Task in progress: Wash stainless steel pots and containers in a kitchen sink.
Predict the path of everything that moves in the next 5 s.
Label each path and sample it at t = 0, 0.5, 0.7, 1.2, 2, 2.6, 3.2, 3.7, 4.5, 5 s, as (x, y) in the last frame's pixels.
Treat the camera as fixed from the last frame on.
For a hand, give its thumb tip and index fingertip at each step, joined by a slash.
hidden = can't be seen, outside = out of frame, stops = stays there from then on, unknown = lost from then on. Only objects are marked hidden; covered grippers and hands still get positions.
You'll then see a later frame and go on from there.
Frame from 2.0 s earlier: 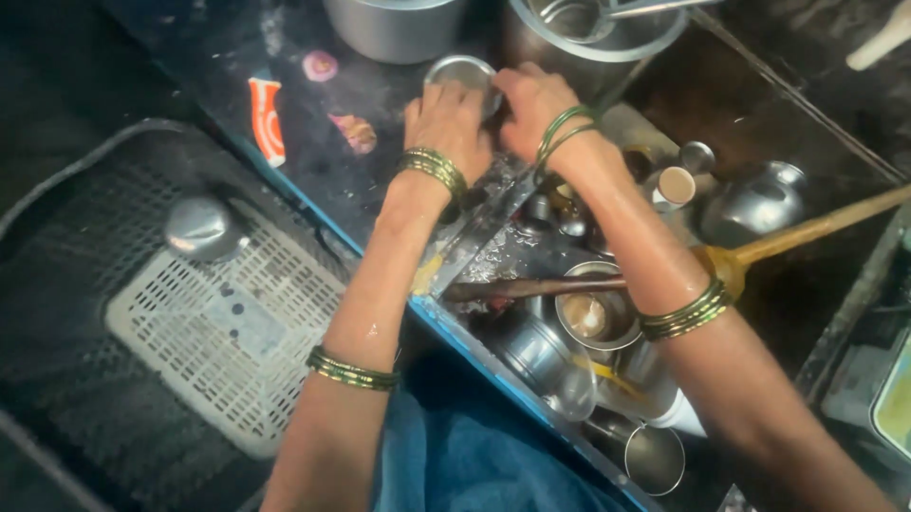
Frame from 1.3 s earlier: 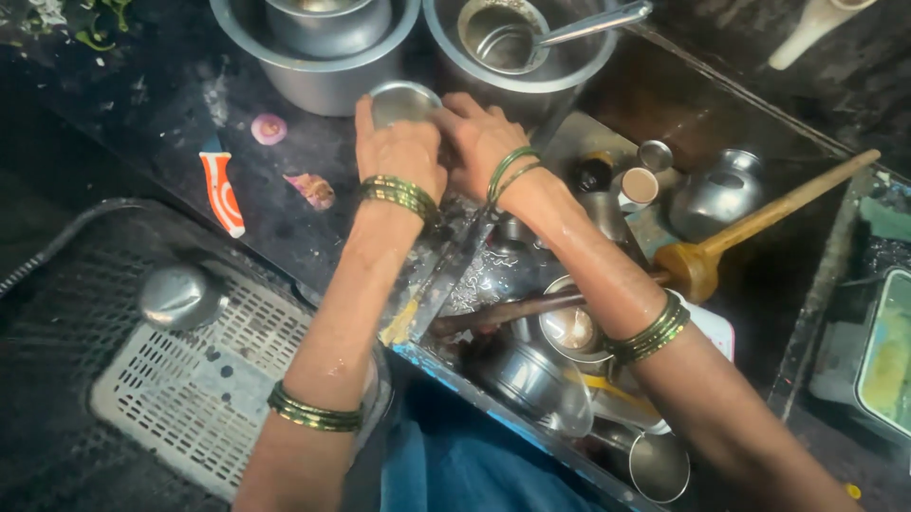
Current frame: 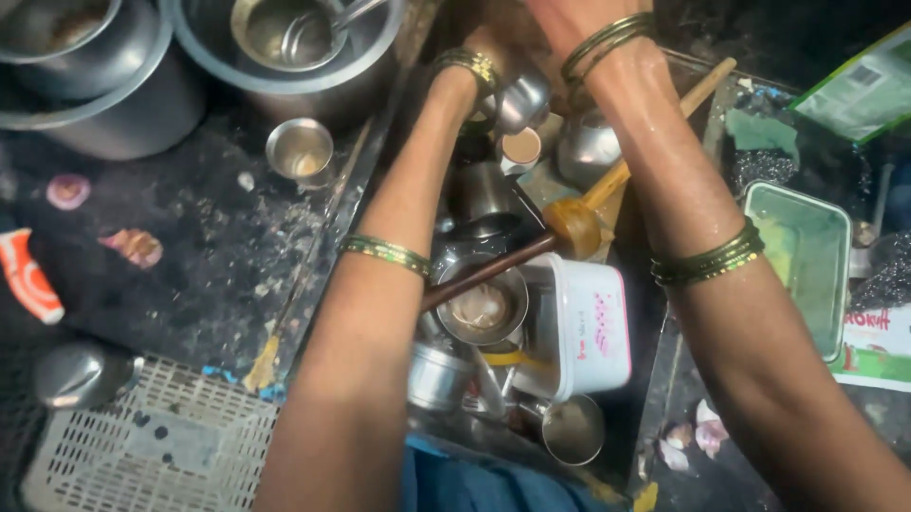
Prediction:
small stainless steel bowl: (518, 100) (528, 92) (516, 92) (478, 92) (464, 93) (465, 90) (466, 87) (463, 90) (460, 97) (458, 79)
left hand: (522, 48)/(517, 45) (512, 48)/(512, 61) (495, 50)/(499, 68) (452, 44)/(467, 55) (439, 62)/(467, 87) (430, 62)/(453, 88) (429, 59)/(454, 77) (425, 70)/(448, 76) (430, 59)/(456, 84) (427, 54)/(448, 69)

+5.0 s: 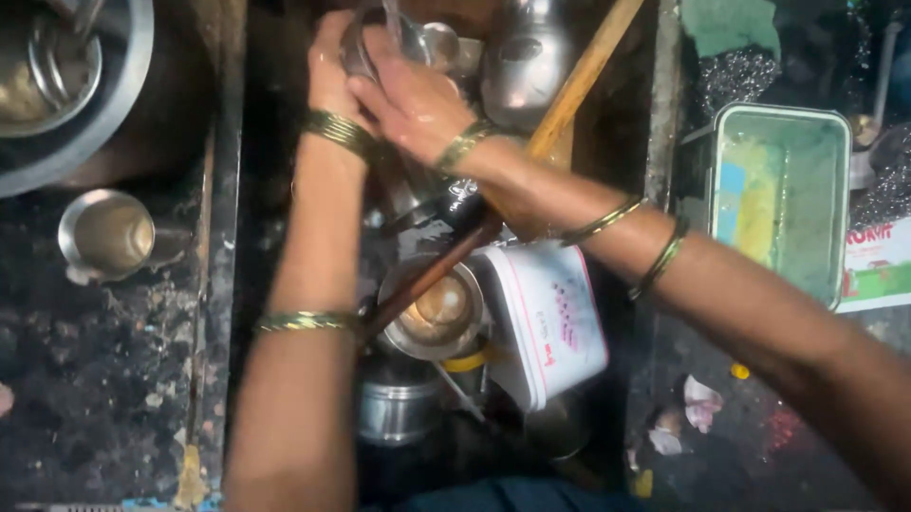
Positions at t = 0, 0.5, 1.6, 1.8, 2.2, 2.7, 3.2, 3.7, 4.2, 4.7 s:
small stainless steel bowl: (384, 50) (401, 51) (381, 49) (396, 47) (395, 55) (393, 64) (387, 65) (384, 68) (392, 85) (396, 86)
left hand: (338, 20)/(371, 32) (346, 43)/(385, 42) (339, 15)/(374, 19) (342, 23)/(378, 33) (361, 38)/(393, 54) (332, 35)/(358, 36) (330, 40)/(373, 45) (333, 56)/(373, 57) (353, 50)/(394, 57) (344, 61)/(374, 61)
right hand: (363, 72)/(377, 47) (373, 109)/(370, 60) (358, 75)/(366, 60) (374, 114)/(379, 83) (387, 74)/(389, 60) (378, 121)/(364, 81) (372, 85)/(377, 64) (380, 133)/(368, 91) (377, 111)/(382, 105) (372, 129)/(365, 93)

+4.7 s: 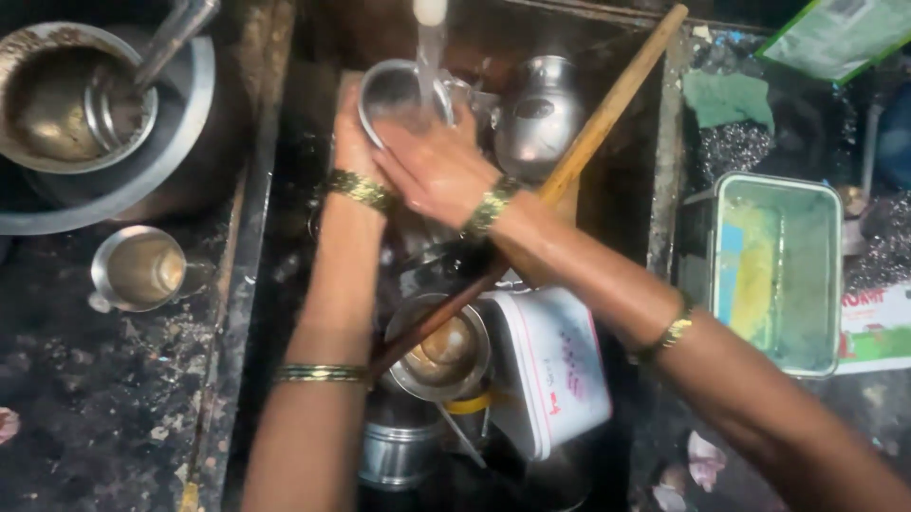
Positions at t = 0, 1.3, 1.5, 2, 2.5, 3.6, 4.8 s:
small stainless steel bowl: (404, 105) (396, 109) (383, 93) (402, 108) (410, 104) (409, 114) (396, 102)
left hand: (353, 78)/(382, 79) (349, 68)/(399, 76) (337, 75)/(378, 73) (350, 85)/(384, 80) (358, 64)/(401, 76) (359, 71)/(400, 84) (342, 68)/(387, 76)
right hand: (380, 148)/(374, 112) (385, 133)/(379, 109) (379, 127)/(380, 115) (379, 116)/(379, 98) (386, 149)/(376, 100) (401, 162)/(375, 114) (381, 149)/(376, 113)

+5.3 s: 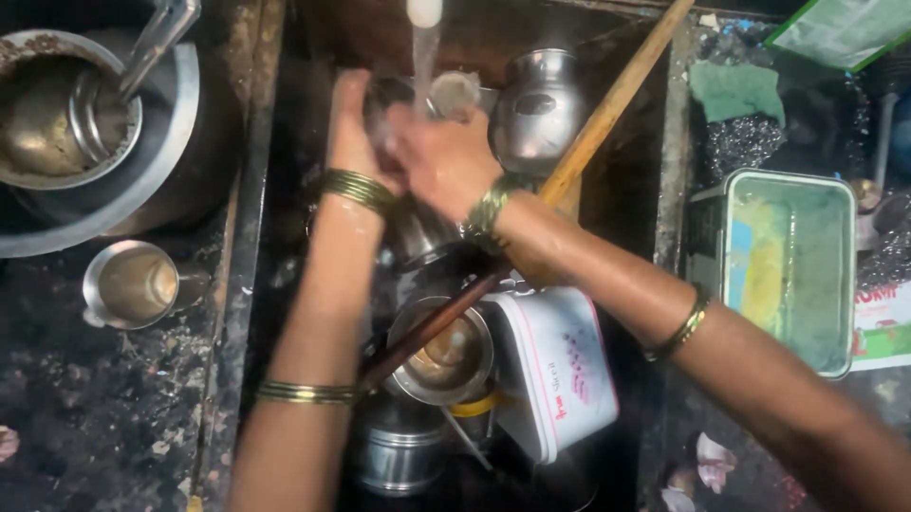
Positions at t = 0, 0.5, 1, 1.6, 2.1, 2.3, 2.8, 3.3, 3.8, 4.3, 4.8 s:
small stainless steel bowl: (399, 117) (405, 114) (399, 119) (401, 128) (391, 95) (399, 101) (405, 126) (398, 126) (417, 127) (404, 96) (410, 106)
left hand: (351, 74)/(391, 79) (351, 78)/(396, 88) (360, 80)/(385, 92) (352, 82)/(399, 98) (341, 80)/(377, 76) (343, 75)/(396, 87) (377, 71)/(396, 77) (372, 39)/(385, 83) (386, 57)/(398, 78) (371, 53)/(399, 71) (357, 69)/(403, 82)
right hand: (387, 144)/(386, 132) (378, 155)/(371, 130) (396, 142)/(395, 126) (392, 138)/(384, 121) (379, 116)/(392, 87) (385, 161)/(386, 136) (403, 72)/(412, 86) (424, 167)/(411, 114) (399, 152)/(389, 145) (396, 94)/(408, 67) (415, 154)/(383, 121)

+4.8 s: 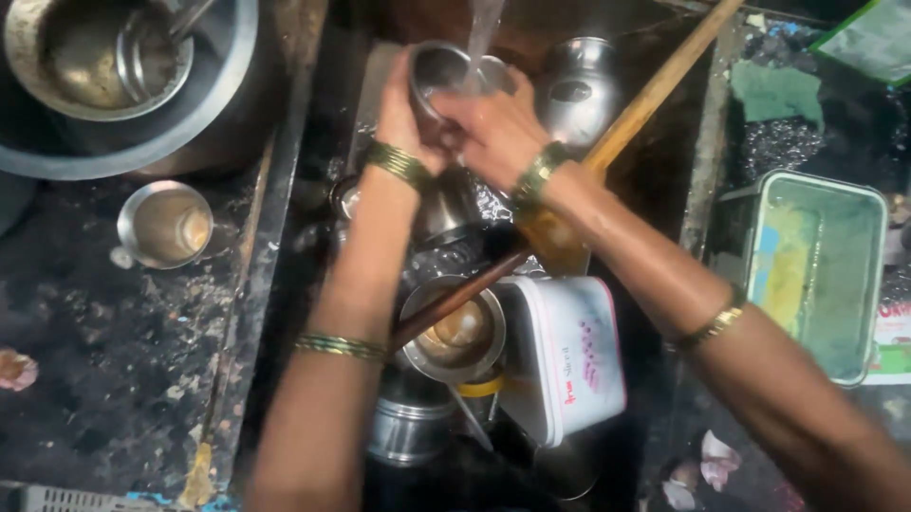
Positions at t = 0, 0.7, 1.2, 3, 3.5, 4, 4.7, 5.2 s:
small stainless steel bowl: (453, 91) (442, 85) (437, 85) (530, 31) (527, 27) (527, 42) (463, 98) (477, 135)
left hand: (404, 48)/(447, 66) (396, 45)/(439, 65) (400, 36)/(422, 43) (540, 68)/(537, 31) (550, 65)/(537, 35) (526, 82)/(551, 49) (409, 98)/(435, 83) (439, 111)/(469, 105)
right hand: (454, 139)/(425, 103) (436, 128)/(423, 108) (426, 90)/(432, 75) unknown

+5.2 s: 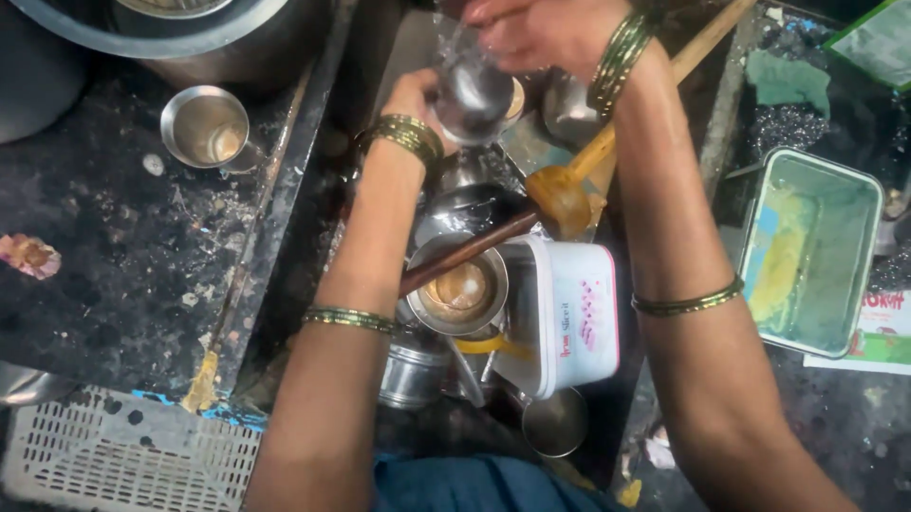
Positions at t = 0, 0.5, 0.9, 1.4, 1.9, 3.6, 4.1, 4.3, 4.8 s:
small stainless steel bowl: (473, 97) (473, 74) (473, 62) (463, 73) (440, 48) hidden hidden outside outside
left hand: (438, 69)/(467, 68) (439, 21)/(464, 21) (441, 15)/(460, 38) (442, 18)/(460, 21) (397, 8)/(418, 11) (34, 361)/(79, 313) outside outside outside
right hand: (488, 48)/(467, 10) (496, 64)/(490, 37) (499, 34)/(495, 46) (482, 58)/(482, 40) (472, 20)/(477, 24) (282, 72)/(296, 75) unknown

